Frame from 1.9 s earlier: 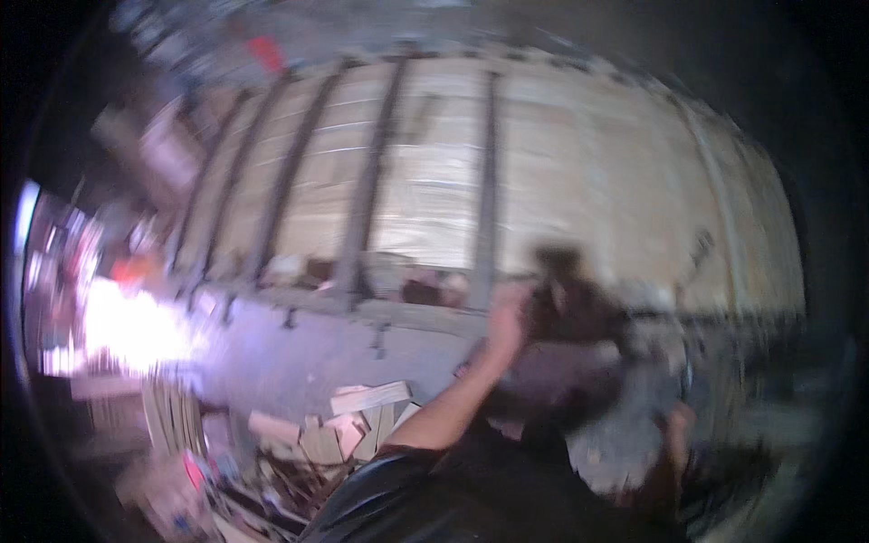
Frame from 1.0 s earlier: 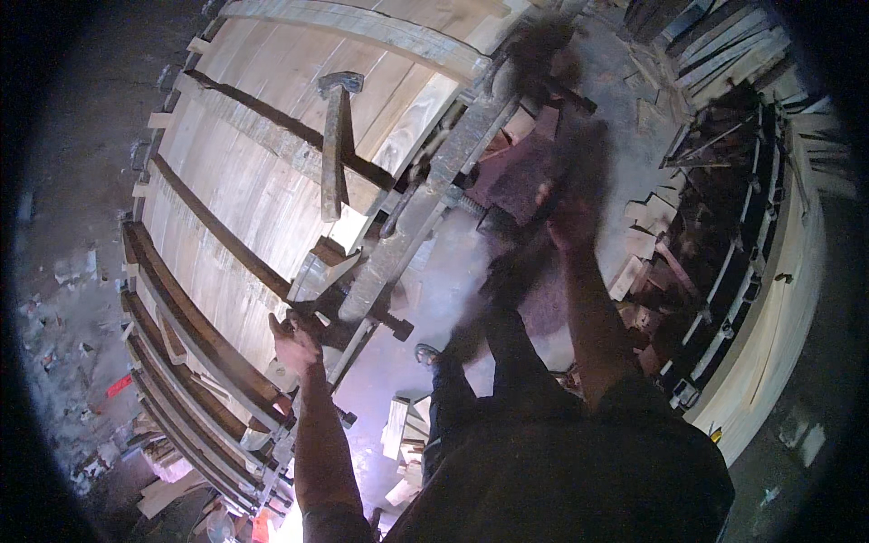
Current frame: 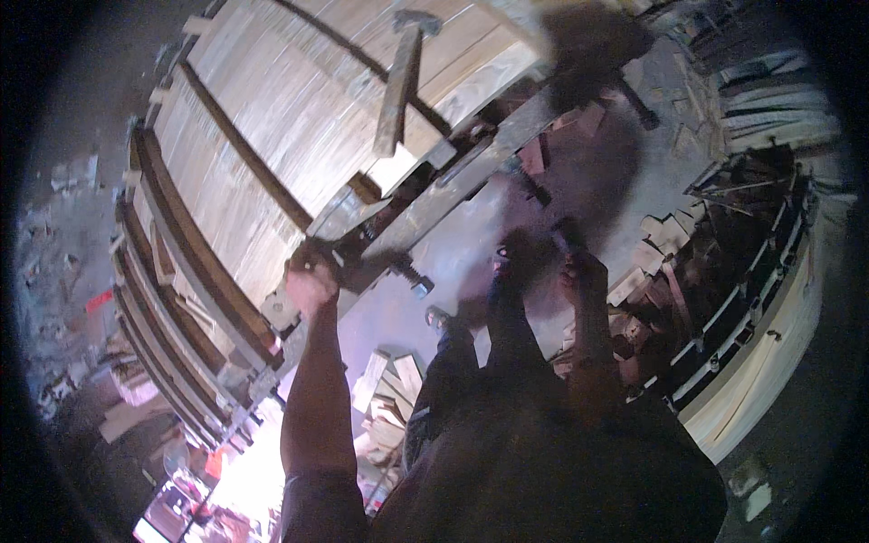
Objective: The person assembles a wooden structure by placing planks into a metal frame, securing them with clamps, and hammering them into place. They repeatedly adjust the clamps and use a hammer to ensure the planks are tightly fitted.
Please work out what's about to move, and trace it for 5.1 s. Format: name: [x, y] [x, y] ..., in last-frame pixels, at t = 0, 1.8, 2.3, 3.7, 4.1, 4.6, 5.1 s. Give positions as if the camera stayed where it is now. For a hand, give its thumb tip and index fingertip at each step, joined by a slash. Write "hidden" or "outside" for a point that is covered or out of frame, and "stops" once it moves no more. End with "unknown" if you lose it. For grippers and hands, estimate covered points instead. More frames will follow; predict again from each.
T-handle socket wrench: [570, 247] [449, 296] [455, 291] [453, 302] [455, 304] [456, 292] [468, 299]
steel clamp bolt: [534, 187] [430, 253] [438, 249] [406, 267] [412, 266] [419, 271] [422, 276]
left hand: [313, 252]/[309, 248] [410, 344]/[401, 349] [419, 342]/[410, 340] [416, 393]/[408, 375] [404, 367]/[399, 371] [409, 361]/[404, 357] [451, 308]/[446, 292]
right hand: [584, 253]/[573, 255] [464, 281]/[455, 269] [464, 282]/[463, 266] [478, 258]/[474, 260] [475, 273]/[473, 268] [475, 255]/[468, 248] [472, 297]/[453, 310]

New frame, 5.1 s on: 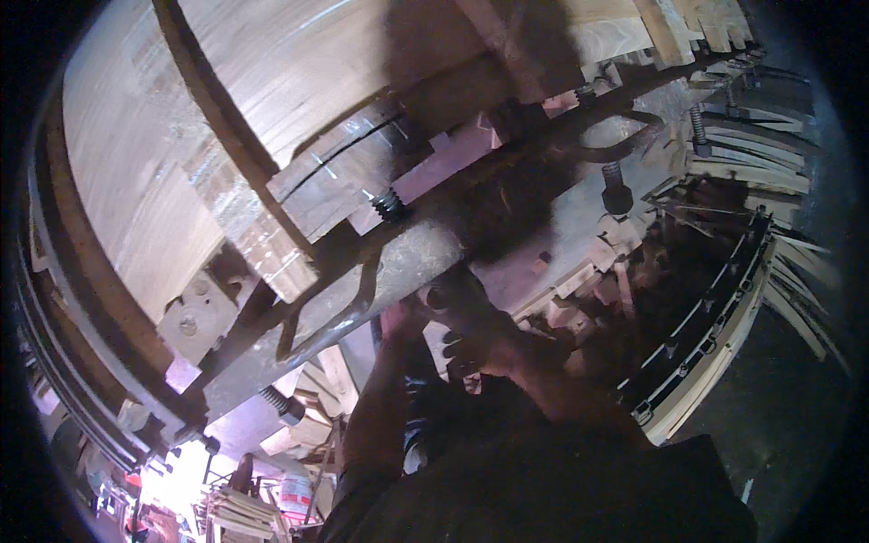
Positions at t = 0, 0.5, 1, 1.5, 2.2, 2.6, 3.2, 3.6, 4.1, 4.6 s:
T-handle socket wrench: [459, 301] [469, 304] [469, 332] [480, 281] [421, 360] [362, 373] [353, 407] [342, 404] [314, 439] [327, 538]
steel clamp bolt: [431, 283] [427, 286] [456, 321] [440, 269] [451, 283] stops
steel clamp bolt: [282, 403] [282, 403] [282, 403] [282, 403] [282, 403] [282, 403] [273, 401] [267, 389] hidden hidden
left hand: [421, 306]/[415, 285] [424, 365]/[415, 348] [356, 424]/[354, 419] [329, 471]/[332, 469] [365, 479]/[363, 472] [330, 487]/[324, 481] [249, 472]/[236, 459] [228, 468]/[225, 460] [160, 466]/[157, 458] [266, 542]/[262, 535]
right hand: [486, 307]/[455, 322] [540, 269]/[517, 251] [412, 379]/[387, 385] [503, 258]/[485, 255] [429, 324]/[427, 316] [378, 343]/[368, 339] [363, 383]/[366, 383] [352, 392]/[351, 392] [479, 472]/[449, 461] outside/[341, 532]

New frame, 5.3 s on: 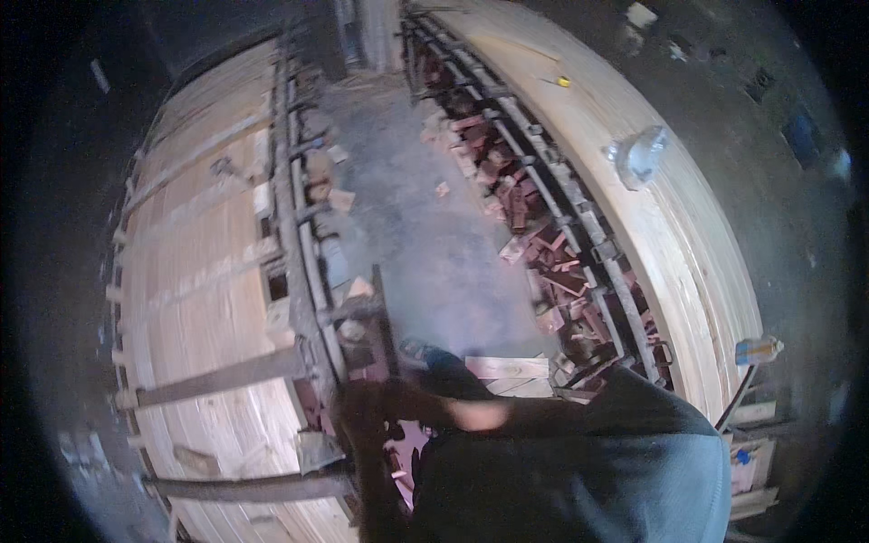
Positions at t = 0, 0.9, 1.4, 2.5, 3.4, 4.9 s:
T-handle socket wrench: [380, 330] [397, 305] [388, 303] [429, 407] [423, 426] [426, 404]
left hand: [368, 376]/[356, 365] [308, 428]/[287, 429] [311, 431]/[289, 433] [446, 473]/[420, 466] [467, 491]/[466, 496] [483, 505]/[467, 504]
right hand: [390, 371]/[389, 377] [401, 290]/[398, 300] [403, 276]/[398, 287] [425, 401]/[430, 405] [426, 421]/[419, 421] [424, 339]/[411, 364]

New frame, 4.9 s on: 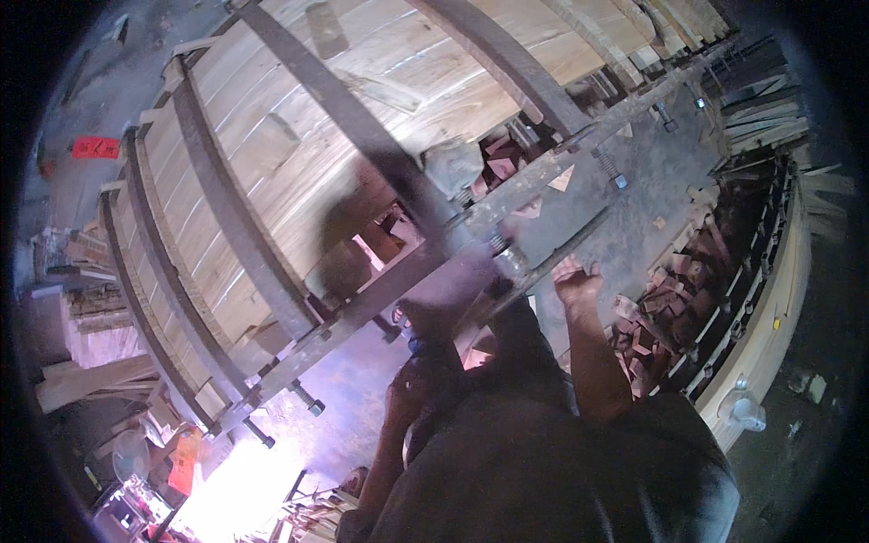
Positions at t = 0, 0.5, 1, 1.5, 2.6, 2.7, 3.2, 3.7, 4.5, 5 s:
T-handle socket wrench: [523, 278] [516, 282] [529, 265] [519, 269] [526, 334] [523, 336] [488, 337] [435, 347] [417, 349] [421, 347]
left hand: [418, 382]/[410, 363] [266, 479]/[289, 464] outside [420, 267]/[418, 240] [436, 149]/[433, 120] [395, 177]/[390, 151] [282, 304]/[275, 285] [226, 393]/[220, 384] [224, 349]/[199, 340] [234, 345]/[204, 340]
right hand: [595, 256]/[571, 250] [500, 285]/[491, 289] [537, 279]/[507, 271] [530, 269]/[524, 262] [526, 330]/[521, 333] [515, 329]/[513, 334] [488, 337]/[491, 330] [438, 343]/[440, 336] [461, 327]/[460, 326] [555, 298]/[542, 301]

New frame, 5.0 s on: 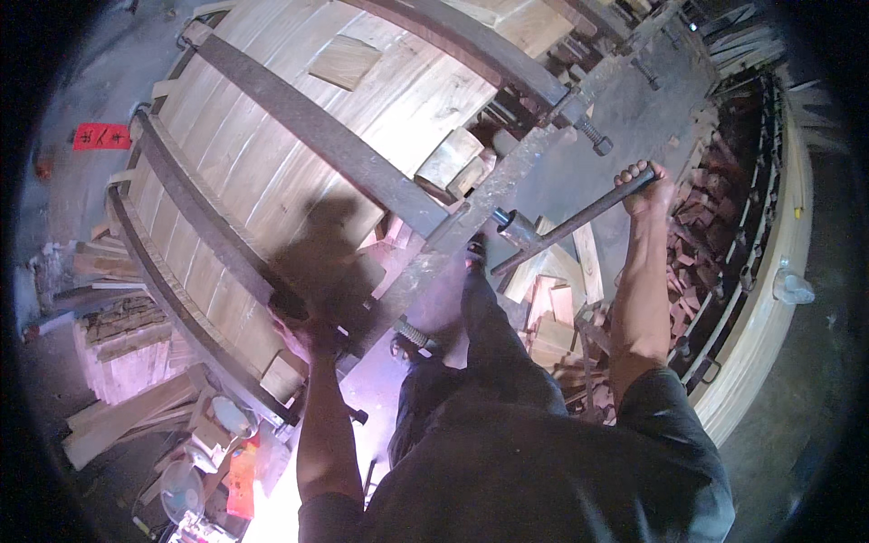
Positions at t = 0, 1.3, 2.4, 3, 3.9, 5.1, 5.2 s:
T-handle socket wrench: [538, 242] [535, 258] [542, 273] [524, 260] [526, 264] [527, 240] [534, 242]
steel clamp bolt: [501, 217] [490, 246] [496, 253] [482, 239] [488, 234] [503, 212] [505, 213]
left hand: [312, 297]/[268, 304] [326, 284]/[281, 285] [590, 299]/[588, 272] [555, 350]/[545, 345] [282, 294]/[246, 282] [290, 291]/[257, 277] [291, 291]/[258, 276]
right hand: [652, 162]/[644, 165] [630, 218]/[626, 234] [551, 294]/[548, 293] [515, 319]/[522, 304] [510, 230]/[507, 231] [521, 267]/[535, 239] [507, 273]/[534, 249]

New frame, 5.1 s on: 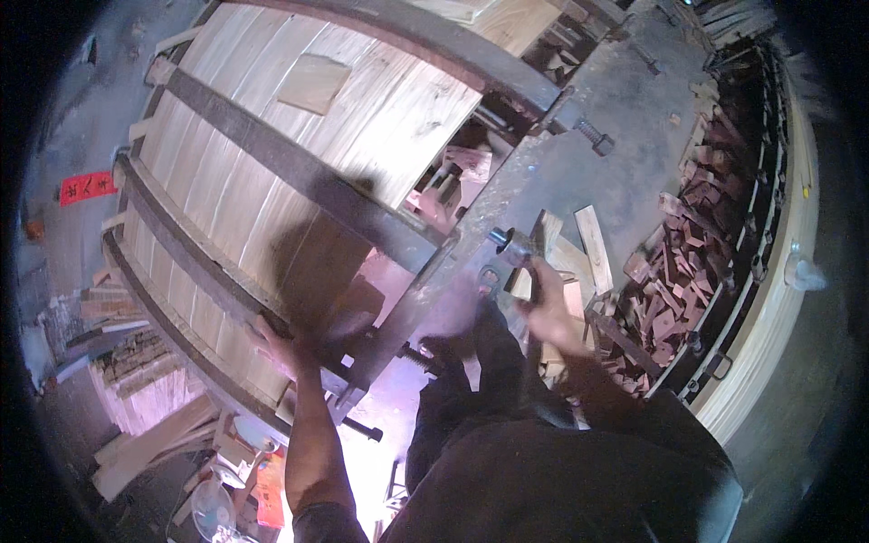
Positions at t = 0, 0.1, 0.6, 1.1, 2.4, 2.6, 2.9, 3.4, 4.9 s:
T-handle socket wrench: [527, 258] [535, 260] [535, 262] [538, 327] [458, 375] [457, 374] [456, 375] [459, 363] [503, 373]
steel clamp bolt: [421, 357] [421, 357] [421, 357] [421, 357] [420, 347] [422, 346] [420, 343] [428, 333] [484, 347]
left hand: [291, 326]/[257, 315] [292, 326]/[258, 315] [294, 321]/[259, 311] [302, 317]/[261, 306] [439, 459]/[430, 452] [434, 452]/[426, 449] [435, 453]/[429, 442] [435, 447]/[430, 432] [447, 399]/[444, 392]
right hand: [522, 287]/[536, 256] [509, 295]/[535, 267] [545, 247]/[532, 256] [543, 319]/[528, 326] [469, 357]/[454, 367] [452, 379]/[445, 385] [426, 420]/[425, 423] [432, 411]/[435, 414] [440, 387]/[441, 383]

